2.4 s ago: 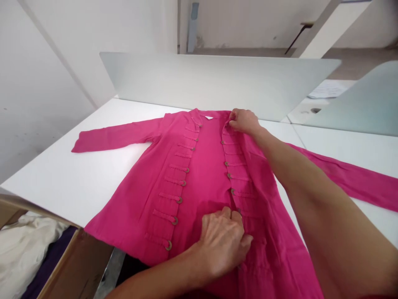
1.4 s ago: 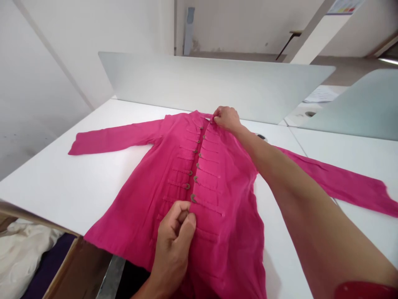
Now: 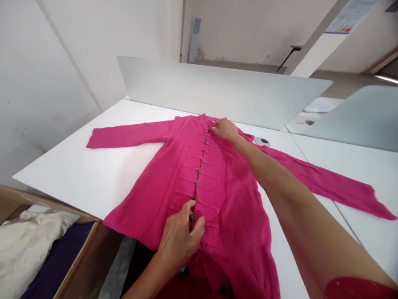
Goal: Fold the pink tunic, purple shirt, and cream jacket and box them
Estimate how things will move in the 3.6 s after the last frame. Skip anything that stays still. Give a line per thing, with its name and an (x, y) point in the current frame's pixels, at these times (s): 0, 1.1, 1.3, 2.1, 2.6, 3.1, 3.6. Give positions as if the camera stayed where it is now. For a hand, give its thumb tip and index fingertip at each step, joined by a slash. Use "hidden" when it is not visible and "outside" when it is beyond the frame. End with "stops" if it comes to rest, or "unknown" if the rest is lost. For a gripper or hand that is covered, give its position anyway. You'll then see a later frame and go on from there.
pink buttoned tunic: (199, 171) (203, 172) (203, 173) (202, 181) (200, 173) (200, 181) (204, 178)
left hand: (200, 218)/(197, 205) (202, 221)/(202, 207) (202, 221)/(202, 208) (216, 275)/(212, 222) (184, 258)/(192, 235) (182, 295)/(178, 265) (176, 275)/(176, 271)
right hand: (214, 129)/(213, 129) (212, 129)/(211, 126) (210, 131)/(207, 131) (205, 157)/(200, 149) (205, 156)/(201, 149) (206, 156)/(204, 148) (210, 157)/(206, 148)

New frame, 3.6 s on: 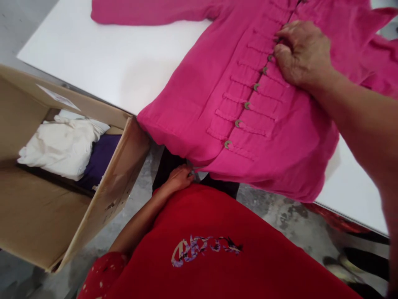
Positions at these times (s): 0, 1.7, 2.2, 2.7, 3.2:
pink buttoned tunic: (257, 85) (275, 59) (267, 63) (245, 76) (243, 88)
left hand: (196, 176)/(196, 174) (188, 162)/(187, 167) (161, 88)/(158, 90) (194, 4)/outside outside
right hand: (277, 52)/(273, 36) (227, 165)/(210, 149) (224, 165)/(209, 148) (295, 122)/(330, 67) (364, 93)/(371, 81)

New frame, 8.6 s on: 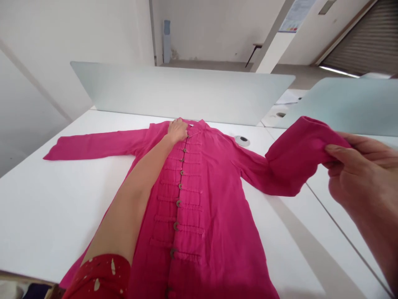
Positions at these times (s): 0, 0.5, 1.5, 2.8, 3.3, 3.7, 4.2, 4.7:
pink buttoned tunic: (180, 186) (181, 176) (181, 187) (183, 187) (186, 187) (187, 186) (187, 188) (189, 189)
left hand: (186, 131)/(186, 131) (187, 125)/(189, 129) (158, 119)/(164, 138) (152, 140)/(147, 140) (147, 141)/(146, 141) (106, 138)/(102, 132) (81, 147)/(59, 145) (72, 141)/(64, 141)
right hand: (320, 148)/(327, 136) (303, 151)/(308, 140) (165, 159)/(161, 150) (228, 144)/(225, 143) (231, 146)/(226, 145) (198, 148)/(191, 141) (150, 154)/(147, 145) (148, 157)/(146, 148)

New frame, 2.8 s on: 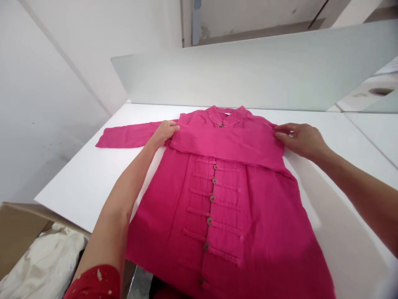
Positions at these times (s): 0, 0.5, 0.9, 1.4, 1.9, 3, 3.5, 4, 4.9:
pink buttoned tunic: (214, 181) (217, 181) (218, 180) (220, 183) (221, 184) (218, 183) (222, 183) stops
left hand: (182, 131)/(177, 131) (177, 131)/(176, 131) (140, 129)/(136, 123) (120, 137)/(104, 135) (113, 132)/(108, 132) (151, 137)/(154, 133) (169, 138)/(172, 134) stops
right hand: (277, 136)/(272, 134) (281, 138)/(274, 136) (237, 140)/(228, 131) (181, 144)/(178, 136) (178, 148)/(176, 139) (218, 130)/(213, 129) (217, 124)/(220, 126) (215, 125)/(216, 127) (221, 127)/(223, 123)

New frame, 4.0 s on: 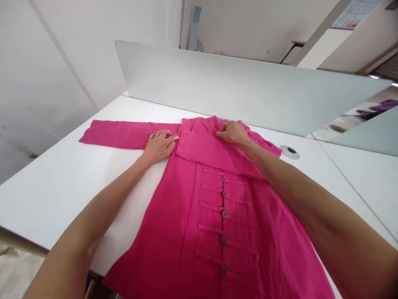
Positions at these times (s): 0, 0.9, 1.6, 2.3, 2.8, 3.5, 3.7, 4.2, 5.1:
left hand: (173, 143)/(178, 138) (171, 141)/(176, 137) (161, 129)/(161, 124) (152, 124)/(152, 124) (150, 122)/(150, 118) (171, 141)/(172, 132) (170, 141)/(170, 131) (161, 151)/(168, 148) (109, 132)/(99, 130)
right hand: (219, 135)/(220, 137) (224, 137)/(225, 134) (224, 138)/(225, 134) (223, 138)/(225, 135) (232, 133)/(227, 133) (227, 136)/(220, 133) (233, 135)/(225, 135) (223, 144)/(218, 137) (182, 149)/(186, 137)

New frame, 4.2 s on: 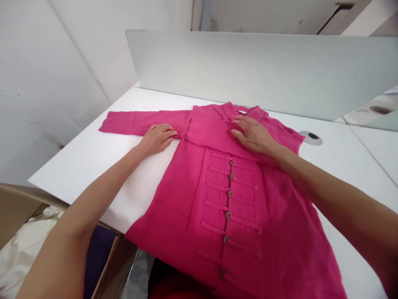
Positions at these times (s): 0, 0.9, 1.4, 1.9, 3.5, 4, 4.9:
pink buttoned tunic: (231, 178) (233, 179) (231, 178) (228, 190) (221, 174) (225, 176) (222, 173)
left hand: (170, 138)/(177, 136) (123, 122)/(114, 120) unknown
right hand: (232, 130)/(228, 124) (191, 136)/(194, 125) (190, 137)/(193, 127) (190, 136)/(194, 125) (278, 148)/(280, 140) (298, 128)/(291, 113) (287, 142)/(280, 137)

